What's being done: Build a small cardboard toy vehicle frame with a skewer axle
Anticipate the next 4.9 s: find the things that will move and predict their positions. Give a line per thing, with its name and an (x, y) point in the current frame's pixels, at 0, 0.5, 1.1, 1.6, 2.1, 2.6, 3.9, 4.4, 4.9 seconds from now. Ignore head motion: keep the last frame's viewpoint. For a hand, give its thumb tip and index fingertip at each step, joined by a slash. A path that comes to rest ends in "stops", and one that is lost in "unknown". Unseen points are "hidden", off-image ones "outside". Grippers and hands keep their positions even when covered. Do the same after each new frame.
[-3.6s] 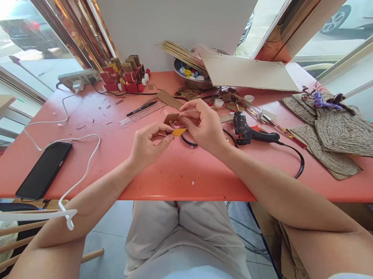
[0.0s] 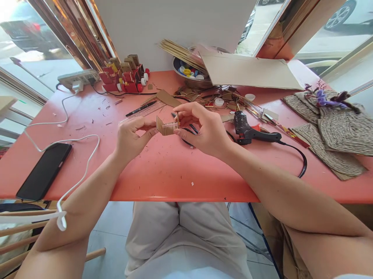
folded cardboard frame with white axle stick: (167, 127) (167, 128) (168, 129) (159, 119) (163, 119) (162, 120) (167, 127) (169, 129) (171, 132)
left hand: (161, 127)/(158, 127) (165, 135)/(164, 120) (167, 137)/(164, 121) (164, 127)/(154, 125) (164, 126)/(166, 129) (164, 129)/(167, 131) (163, 129)/(160, 120) (174, 137)/(169, 124) (176, 141)/(170, 128)
right hand: (171, 131)/(170, 116) (172, 134)/(168, 119) (174, 133)/(168, 120) (175, 128)/(170, 116) (166, 134)/(166, 141) (162, 130)/(170, 140) (178, 120)/(175, 123) (170, 129)/(167, 133) (169, 131)/(166, 137)

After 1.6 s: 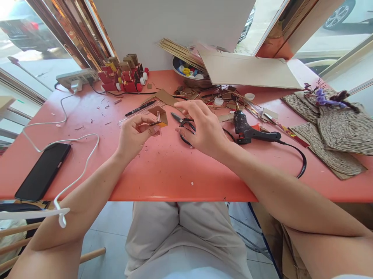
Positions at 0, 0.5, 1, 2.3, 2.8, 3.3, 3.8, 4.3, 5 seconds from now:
folded cardboard frame with white axle stick: (159, 119) (162, 119) (161, 120) (166, 127) (168, 128) (170, 132) (171, 131) (170, 134) (171, 134)
left hand: (164, 127)/(153, 125) (164, 126)/(165, 128) (163, 129)/(166, 131) (162, 129)/(159, 120) (174, 136)/(168, 123) (175, 141)/(169, 128) (175, 139)/(171, 127) (174, 144)/(171, 128) (177, 144)/(172, 129)
right hand: (174, 128)/(169, 115) (165, 134)/(166, 141) (161, 130)/(169, 140) (177, 120)/(174, 123) (169, 129)/(166, 133) (168, 131)/(165, 137) (169, 130)/(168, 138) (170, 131)/(171, 143) (172, 132)/(171, 141)

